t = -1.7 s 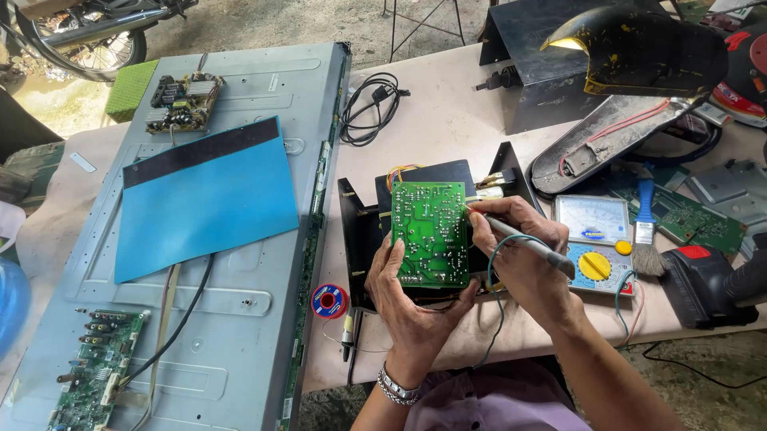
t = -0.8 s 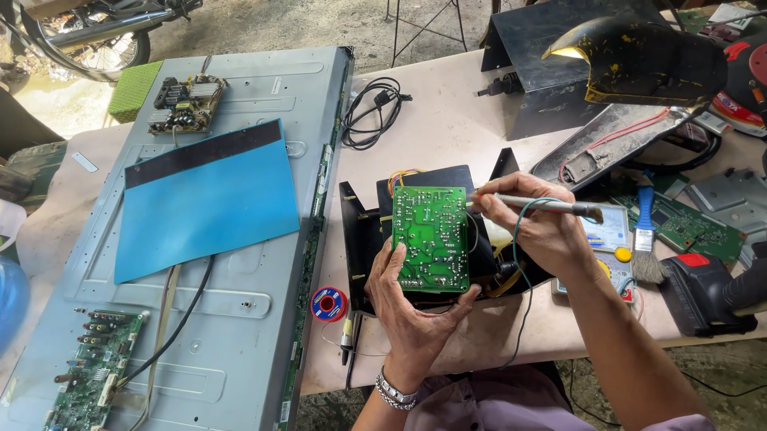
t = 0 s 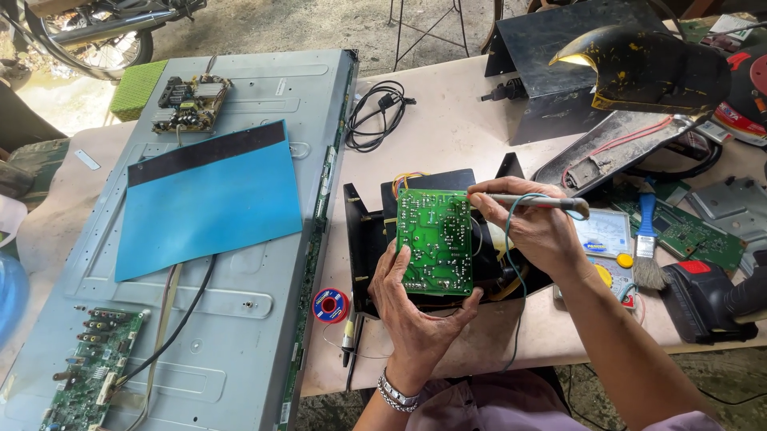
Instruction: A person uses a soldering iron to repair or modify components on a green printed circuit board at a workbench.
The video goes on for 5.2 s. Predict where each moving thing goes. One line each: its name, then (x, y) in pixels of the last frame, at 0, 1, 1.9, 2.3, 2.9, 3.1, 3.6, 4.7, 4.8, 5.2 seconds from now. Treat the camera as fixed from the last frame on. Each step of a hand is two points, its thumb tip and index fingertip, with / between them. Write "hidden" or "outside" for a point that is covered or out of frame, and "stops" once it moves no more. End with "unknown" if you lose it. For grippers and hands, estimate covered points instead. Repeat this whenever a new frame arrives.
grey soldering iron with green cord: (530, 201) (535, 258) (520, 275) (521, 268) (525, 266) (528, 258) (532, 246) (525, 284) (522, 286) (520, 280)
left hand: (478, 288)/(406, 250) (452, 298)/(382, 232) (448, 292)/(390, 231) (448, 290)/(390, 235) (448, 287)/(393, 231) stops
right hand: (474, 198)/(471, 194) (485, 239)/(486, 227) (470, 250)/(470, 245) (471, 244)/(469, 239) (472, 244)/(469, 239) (476, 238)/(473, 234) (475, 232)/(470, 229) (471, 258)/(465, 257) (472, 256)/(466, 254) (463, 263)/(460, 260)

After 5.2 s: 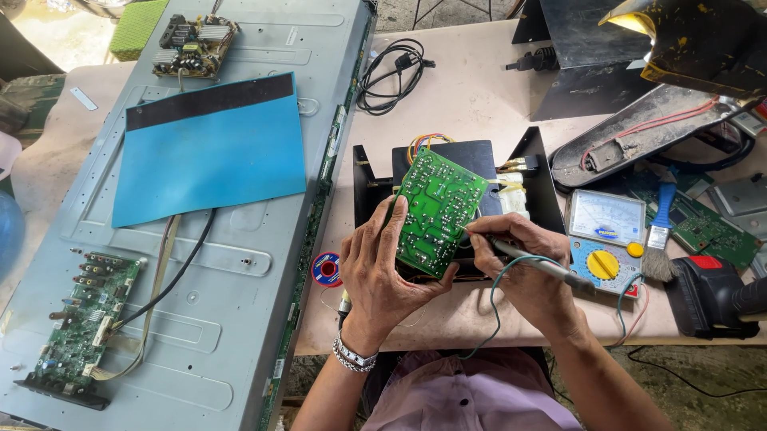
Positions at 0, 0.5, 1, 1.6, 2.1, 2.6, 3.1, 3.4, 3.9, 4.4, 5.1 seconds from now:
grey soldering iron with green cord: (529, 259) (530, 254) (531, 255) (526, 255) (521, 251) (519, 240) (522, 233) (520, 236) (520, 241) (519, 245) (514, 230)
right hand: (470, 237)/(468, 234) (469, 236)/(467, 235) (474, 236)/(470, 234) (465, 236)/(462, 231) (457, 232)/(454, 226) (458, 223)/(454, 221) (461, 225)/(454, 220) (460, 223)/(454, 217) (460, 225)/(456, 220) (457, 226)/(454, 223) (455, 201)/(456, 196)

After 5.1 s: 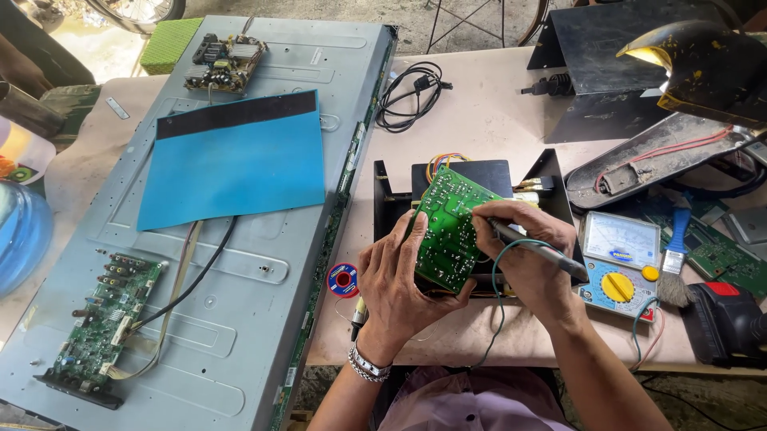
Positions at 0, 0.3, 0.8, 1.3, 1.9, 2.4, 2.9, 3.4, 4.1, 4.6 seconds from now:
grey soldering iron with green cord: (533, 248) (531, 242) (531, 242) (530, 248) (538, 244) (506, 267) (524, 273) (525, 284) (555, 273) (547, 260)
left hand: (478, 272)/(426, 213) (477, 272)/(425, 214) (478, 271)/(426, 212) (478, 270)/(426, 213) (475, 273)/(422, 214) (471, 260)/(421, 206) (472, 270)/(422, 210) (481, 285)/(429, 223) (480, 291)/(415, 218) (481, 295)/(416, 218)
right hand: (476, 217)/(478, 212) (476, 210)/(476, 206) (476, 211)/(478, 206) (470, 219)/(473, 217) (490, 200)/(488, 198) (472, 241)/(460, 206) (488, 221)/(466, 220) (486, 237)/(468, 238) (520, 223)/(520, 203) (505, 214)/(500, 199)

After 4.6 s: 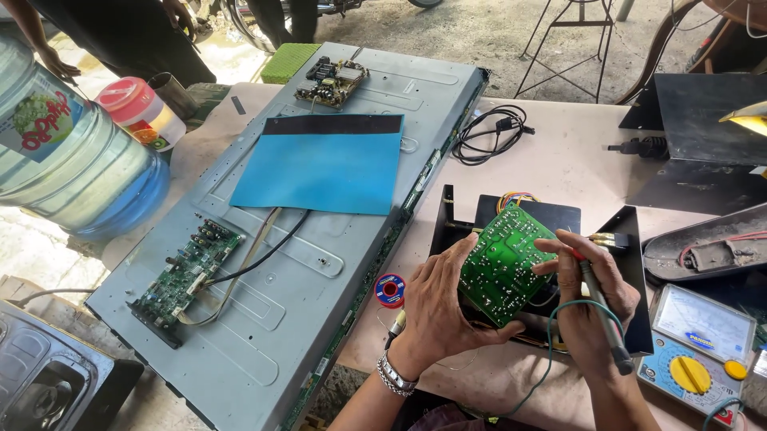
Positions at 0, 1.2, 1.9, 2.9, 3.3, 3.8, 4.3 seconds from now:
grey soldering iron with green cord: (600, 306) (587, 303) (589, 305) (628, 304) (624, 301) (629, 303) (593, 262)
left hand: (523, 326)/(474, 237) (527, 330)/(478, 235) (517, 320)/(476, 235) (521, 309)/(479, 239) (523, 314)/(483, 244) (536, 316)/(476, 241) (532, 315)/(492, 247)
right hand: (563, 253)/(561, 237) (569, 249)/(565, 233) (574, 246)/(565, 234) (581, 256)/(583, 249) (579, 253)/(579, 248) (583, 251)/(586, 244) (534, 225)/(535, 221)

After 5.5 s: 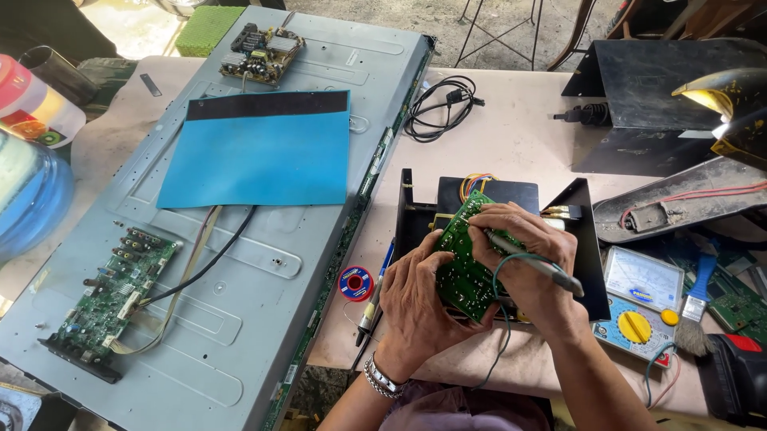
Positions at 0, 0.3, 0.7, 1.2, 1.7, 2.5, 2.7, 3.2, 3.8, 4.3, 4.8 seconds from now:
green printed circuit board: (470, 256) (470, 257) (472, 261) (473, 262) (467, 268) (477, 260) (476, 261) (484, 256) (487, 248) stops
grey soldering iron with green cord: (532, 261) (527, 263) (539, 258) (526, 279) (548, 270) (544, 274) (562, 262) (590, 276) (592, 320) (541, 322) (539, 315)
left hand: (499, 305)/(448, 256) (500, 304)/(449, 255) (502, 325)/(442, 241) (502, 325)/(447, 243) (486, 337)/(419, 249) (499, 336)/(435, 249) (501, 336)/(434, 249) (504, 331)/(436, 249) (508, 315)/(440, 246) (492, 309)/(441, 246) (488, 306)/(440, 245)
right hand: (472, 226)/(470, 226) (469, 229)/(468, 229) (490, 218)/(493, 209) (497, 229)/(480, 220) (481, 243)/(491, 226) (507, 220)/(519, 215) (503, 228)/(520, 219) (542, 237)/(551, 234) (528, 287)/(540, 281) (469, 298)/(480, 290) (473, 290)/(478, 288)

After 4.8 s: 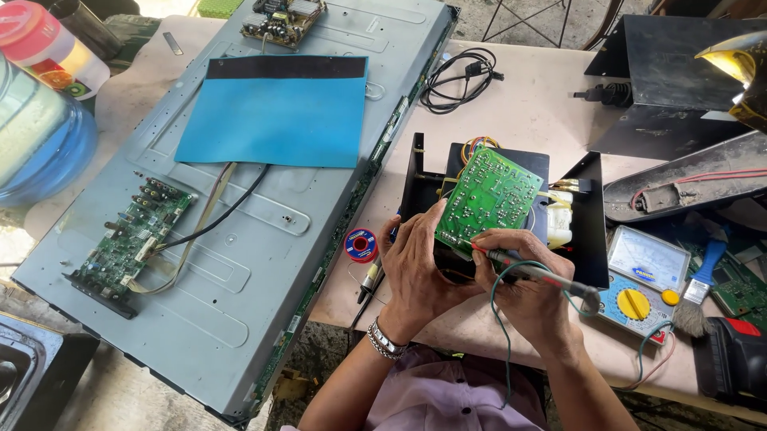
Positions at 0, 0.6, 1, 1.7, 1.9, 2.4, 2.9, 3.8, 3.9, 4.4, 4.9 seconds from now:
grey soldering iron with green cord: (536, 272) (540, 263) (539, 241) (539, 250) (540, 252) (543, 253) (542, 252) (544, 254) (544, 254) (540, 254) (545, 239)
right hand: (474, 247)/(479, 244) (472, 249)/(478, 245) (476, 244)/(477, 236) (477, 248)/(475, 240) (475, 246)/(476, 239) (480, 243)/(483, 238) (480, 242)/(482, 238) (478, 242)/(483, 240) (479, 237)/(486, 236) (478, 238)/(481, 235) (487, 236)/(484, 230)

